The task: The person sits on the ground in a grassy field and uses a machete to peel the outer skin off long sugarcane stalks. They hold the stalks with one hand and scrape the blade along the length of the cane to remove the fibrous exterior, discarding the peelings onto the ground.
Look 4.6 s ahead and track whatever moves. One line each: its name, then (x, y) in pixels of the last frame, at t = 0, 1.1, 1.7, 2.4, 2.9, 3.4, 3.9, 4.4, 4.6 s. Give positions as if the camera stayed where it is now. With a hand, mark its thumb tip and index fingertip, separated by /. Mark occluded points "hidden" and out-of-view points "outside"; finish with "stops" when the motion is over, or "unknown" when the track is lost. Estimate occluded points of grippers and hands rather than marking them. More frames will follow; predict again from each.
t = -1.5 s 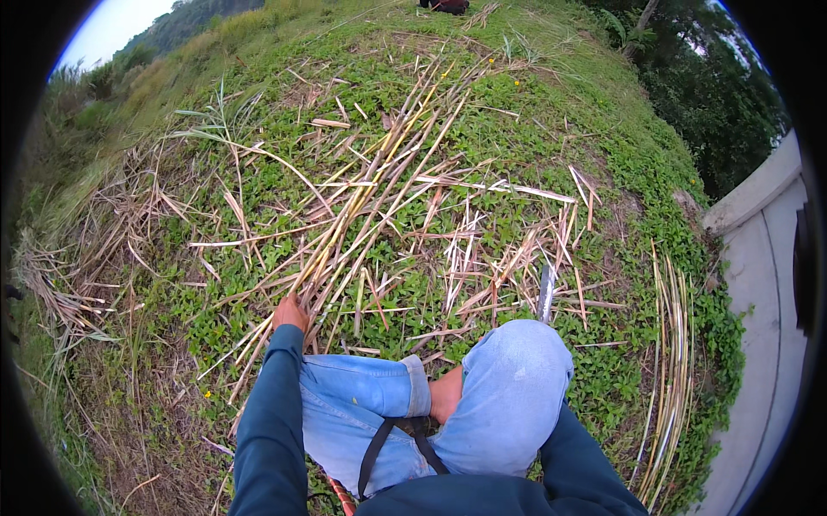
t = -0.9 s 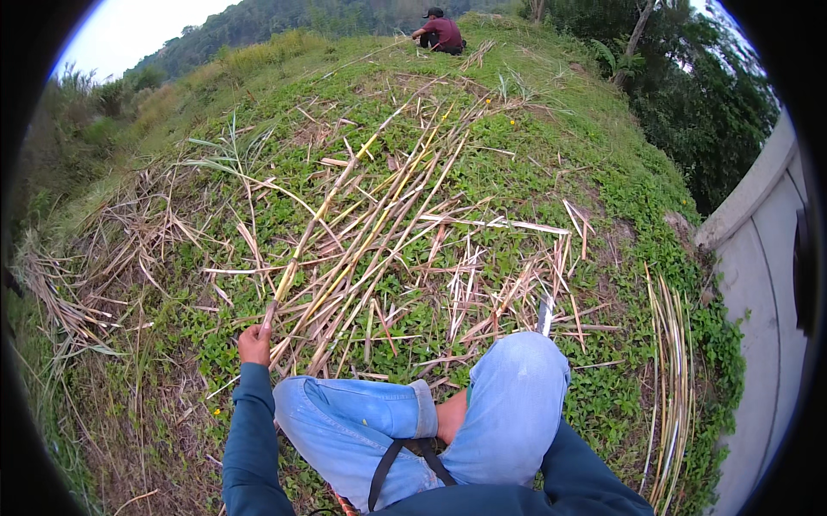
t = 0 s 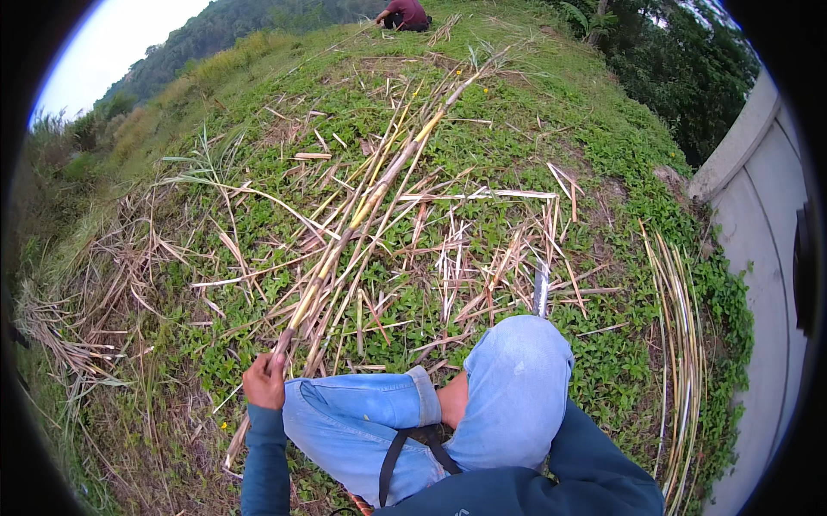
long sugarcane stalk: (358, 217) (377, 276) (383, 265) (412, 232) (505, 248) (508, 251) (500, 265) (493, 263) (496, 253)
machete with orange handle: (540, 294) (541, 307) (571, 289) (542, 322) (548, 328) stops
left hand: (282, 353)/(279, 359) (302, 344)/(297, 346) (323, 358)/(316, 353) (374, 297)/(371, 296) (483, 311)/(480, 314) (407, 255)/(407, 253) (481, 330)/(480, 337) (461, 310)/(460, 312) (445, 297)/(456, 291)
right hand: (470, 340)/(474, 322) (543, 355)/(548, 344) (584, 352)/(589, 344) (541, 366)/(545, 364) (479, 333)/(481, 338) (481, 344)/(479, 350) (475, 343)/(465, 342) (471, 329)/(471, 341) (477, 329)/(476, 342)

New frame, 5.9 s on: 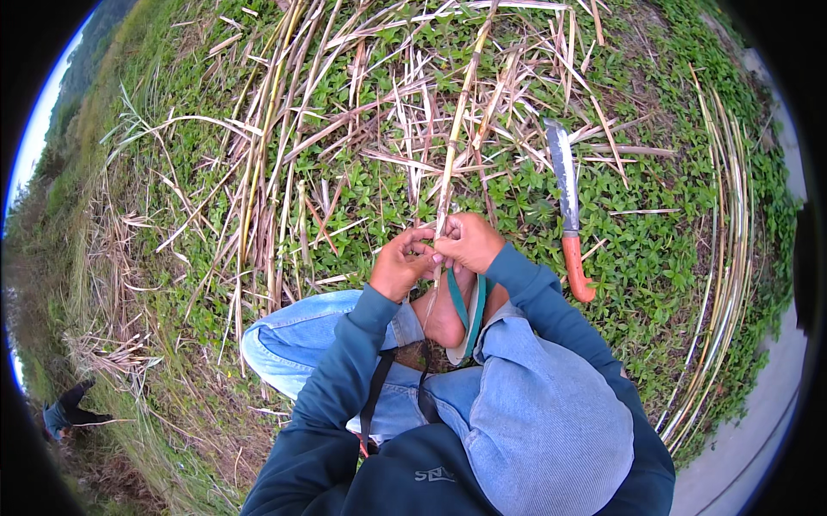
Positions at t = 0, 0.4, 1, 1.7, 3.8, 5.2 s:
long sugarcane stalk: (457, 123) (457, 129) (455, 133) (461, 134) (471, 135) (475, 90)
machete with orange handle: (570, 208) (570, 208) (570, 208) (570, 208) (570, 208) (499, 235)
left hand: (438, 256)/(434, 233) (434, 255)/(435, 243) (429, 247)/(436, 247) (419, 231)/(422, 234) (411, 246)/(421, 249) (427, 234)/(439, 238)
right hand: (436, 241)/(440, 247) (478, 183)/(478, 189) (440, 240)/(442, 249) (423, 271)/(444, 292) (446, 210)/(444, 220) (550, 257)/(563, 247)

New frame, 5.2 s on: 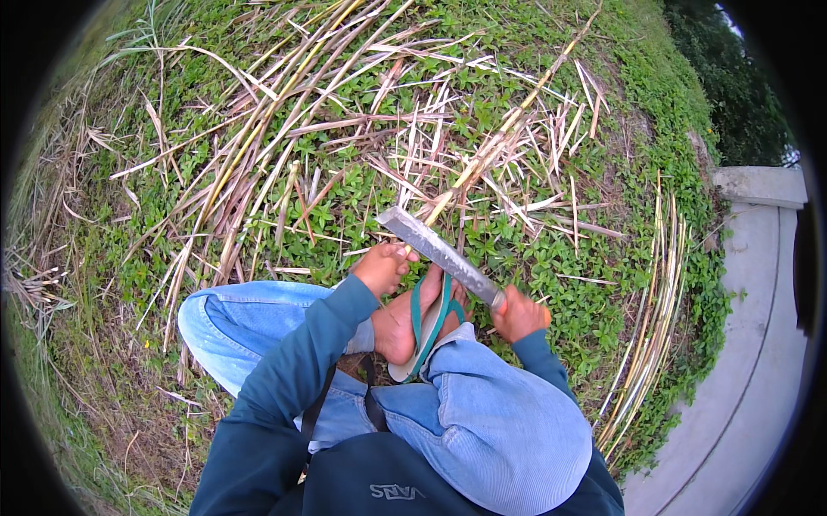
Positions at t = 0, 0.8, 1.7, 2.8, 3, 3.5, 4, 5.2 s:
long sugarcane stalk: (494, 142) (491, 132) (498, 162) (499, 162) (495, 163) (486, 171) (489, 162) (472, 152)
machete with orange handle: (463, 271) (502, 207) (451, 268) (516, 198) (476, 243) (521, 192) (503, 226) (481, 235)
left hand: (404, 251)/(414, 258) (406, 266)/(408, 261) (390, 260)/(390, 263) (388, 257)/(390, 271) (383, 266)/(386, 284) (368, 284)/(366, 305) (352, 288)/(345, 299) (374, 254)/(364, 254)
right hand: (502, 300)/(515, 294) (533, 249)/(542, 246) (490, 296)/(499, 290) (524, 257)/(533, 254) (522, 264)/(529, 258) (531, 244)/(540, 242) (534, 256)/(541, 255) (499, 277)/(506, 273)

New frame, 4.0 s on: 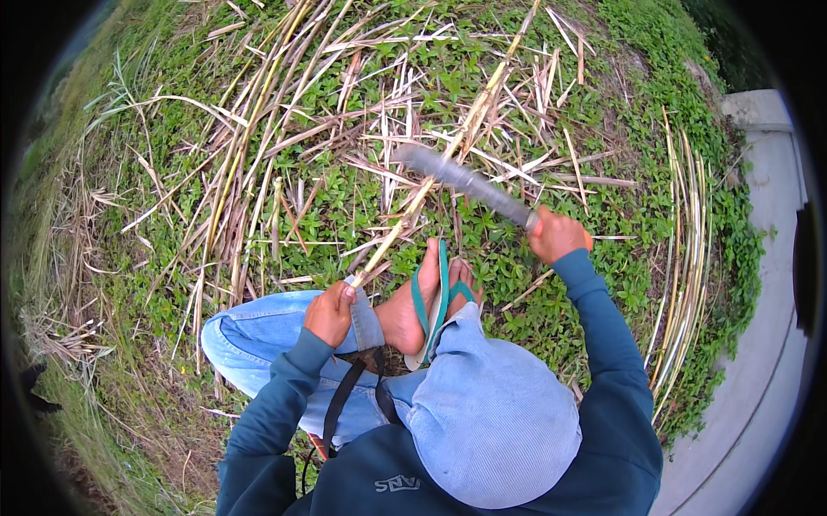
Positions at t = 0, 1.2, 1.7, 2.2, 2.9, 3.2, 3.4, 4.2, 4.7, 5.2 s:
long sugarcane stalk: (463, 133) (448, 126) (431, 113) (416, 111) (402, 131) (390, 127) (383, 140) (389, 123) (397, 136) (386, 148)
machete with orange handle: (491, 196) (467, 211) (437, 204) (435, 170) (479, 134) (479, 137) (469, 149) (446, 171) (482, 125) (460, 187)
left hand: (350, 288)/(347, 299) (371, 251)/(363, 252) (365, 264)/(372, 285) (353, 273)/(356, 298) (317, 325)/(325, 345) (301, 342)/(311, 363) (299, 343)/(302, 360) (272, 347)/(272, 354) (272, 352)/(268, 359) (325, 277)/(314, 255)
right hand: (536, 221)/(545, 218) (502, 250)/(511, 244) (484, 238)/(495, 228) (493, 193)/(499, 185) (520, 176)/(528, 173) (528, 179)/(533, 176) (521, 186)/(527, 180) (509, 201)/(516, 194) (519, 179)/(527, 175) (491, 234)/(499, 230)

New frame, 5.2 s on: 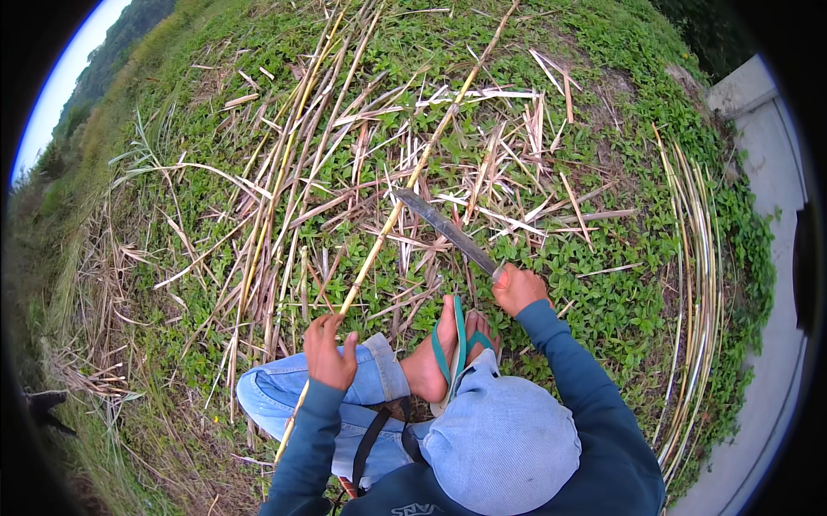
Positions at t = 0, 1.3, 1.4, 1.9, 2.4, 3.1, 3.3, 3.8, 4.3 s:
long sugarcane stalk: (394, 217) (408, 221) (413, 225) (413, 226) (383, 248) (363, 278) (369, 253) (399, 226) (347, 287)
machete with orange handle: (465, 244) (455, 219) (445, 268) (493, 175) (438, 224) (411, 264) (440, 229) (427, 257) (431, 268)
left hand: (349, 337)/(338, 318) (328, 399)/(330, 417) (330, 402)/(331, 421) (324, 411)/(328, 428) (322, 423)/(332, 443) (307, 421)/(320, 424) (302, 366)/(296, 349) (357, 313)/(363, 324) (307, 403)/(301, 399)
right hand: (499, 284)/(506, 278) (499, 251)/(508, 244) (503, 256)/(510, 248) (521, 222)/(530, 218) (483, 259)/(495, 249) (463, 288)/(472, 277) (472, 280)/(482, 273) (474, 289)/(483, 277) (490, 269)/(496, 259)

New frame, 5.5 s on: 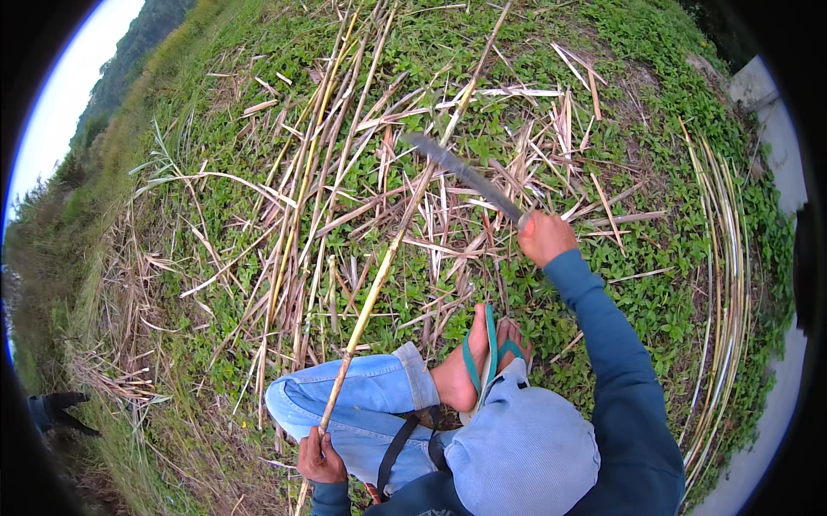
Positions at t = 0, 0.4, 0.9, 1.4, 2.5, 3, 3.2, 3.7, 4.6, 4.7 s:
long sugarcane stalk: (371, 299) (373, 302) (395, 303) (411, 305) (378, 283) (388, 271) (362, 279) (324, 324) (357, 318) (359, 315)
machete with orange handle: (485, 188) (453, 243) (470, 234) (502, 216) (511, 246) (516, 253) (523, 247) (476, 258) (485, 171) (500, 150)
left hand: (323, 435)/(316, 427) (326, 434)/(322, 431) (328, 438)/(338, 449) (342, 451)/(352, 467) (316, 376)/(314, 371) (349, 351)/(353, 345) (308, 413)/(305, 404) (303, 372)/(287, 357) (314, 429)/(318, 446) (311, 434)/(318, 452)
right hand: (524, 235)/(530, 231) (512, 256)/(519, 250) (518, 262)/(528, 255) (543, 263)/(554, 255) (536, 297)/(545, 294) (532, 305)/(545, 303) (530, 303)/(544, 301) (496, 313)/(509, 307) (517, 215)/(525, 210) (517, 206)/(526, 203)

